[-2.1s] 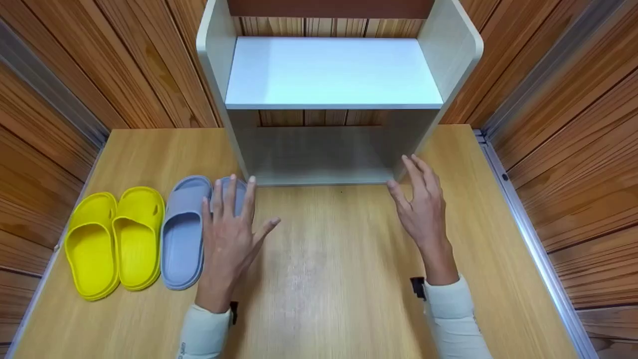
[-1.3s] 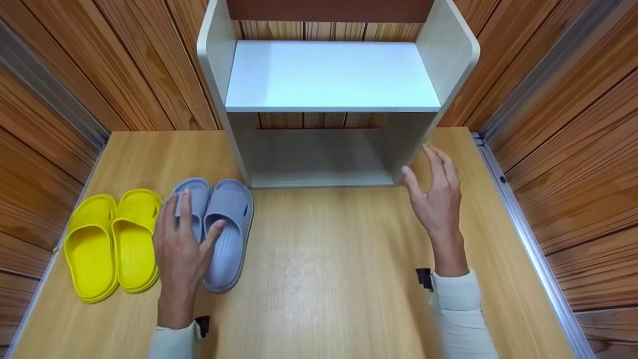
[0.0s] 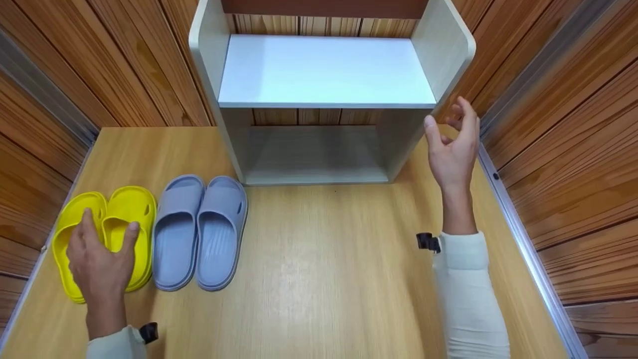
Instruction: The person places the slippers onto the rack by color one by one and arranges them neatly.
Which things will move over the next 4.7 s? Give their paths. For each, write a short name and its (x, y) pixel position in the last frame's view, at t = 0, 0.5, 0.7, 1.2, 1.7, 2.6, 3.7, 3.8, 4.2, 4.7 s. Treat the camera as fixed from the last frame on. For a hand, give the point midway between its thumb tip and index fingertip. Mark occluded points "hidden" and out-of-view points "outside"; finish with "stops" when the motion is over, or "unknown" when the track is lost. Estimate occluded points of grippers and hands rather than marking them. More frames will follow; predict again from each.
yellow slipper: (76, 237) (76, 237) (76, 237) (76, 237) (76, 237) (81, 242) (82, 243) (81, 242) (78, 243) (60, 238)
left hand: (114, 219) (94, 224) (85, 227) (76, 243) (76, 247) (79, 255) (83, 258) (83, 258) (79, 256) (57, 253)
right hand: (447, 109) (451, 96) (449, 94) (444, 88) stops

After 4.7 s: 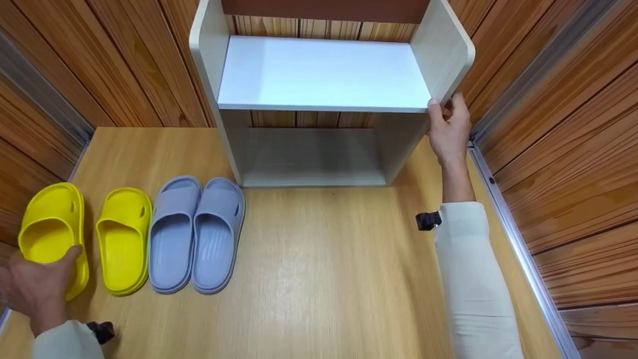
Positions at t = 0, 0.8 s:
yellow slipper: (53, 240) (38, 214)
left hand: (49, 255) (29, 226)

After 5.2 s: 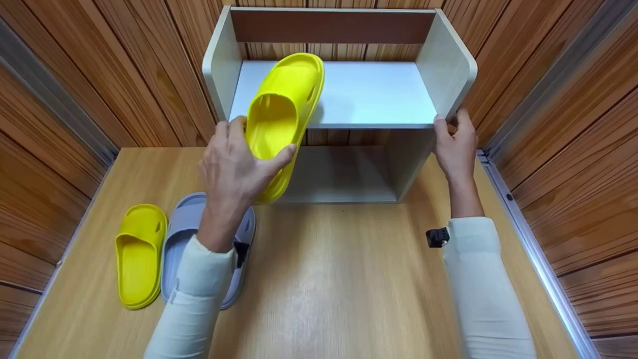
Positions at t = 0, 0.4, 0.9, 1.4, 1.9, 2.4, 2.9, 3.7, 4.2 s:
yellow slipper: (282, 124) (282, 110) (278, 102) (274, 96) (275, 93) (275, 95) stops
left hand: (272, 135) (275, 120) (273, 110) (274, 103) (277, 98) (276, 97) (278, 98) (283, 84) (281, 105)

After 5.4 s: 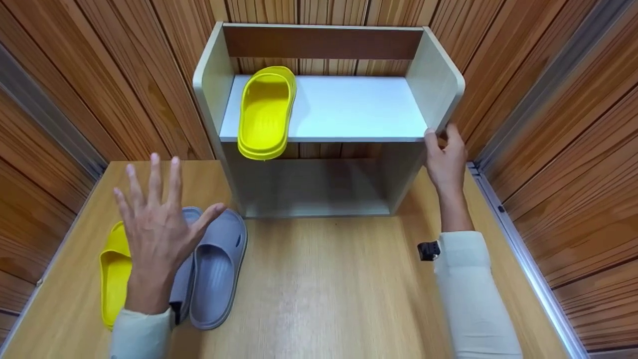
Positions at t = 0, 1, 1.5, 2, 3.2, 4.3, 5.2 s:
yellow slipper: (118, 274) (118, 274) (118, 274) (118, 274) (118, 274) (124, 265) (121, 259)
left hand: (205, 184) (145, 227) (132, 236) (126, 246) (122, 261) (124, 266) (121, 256)

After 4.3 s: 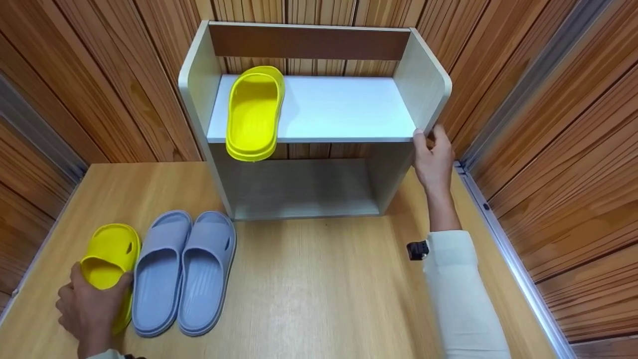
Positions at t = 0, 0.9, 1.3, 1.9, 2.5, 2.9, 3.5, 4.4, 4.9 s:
yellow slipper: (108, 274) (107, 267) (117, 262) (132, 256) (149, 245) (164, 240) (177, 227) (229, 183) (251, 162)
left hand: (107, 272) (104, 263) (111, 258) (123, 251) (142, 242) (156, 236) (168, 226) (215, 179) (239, 154)

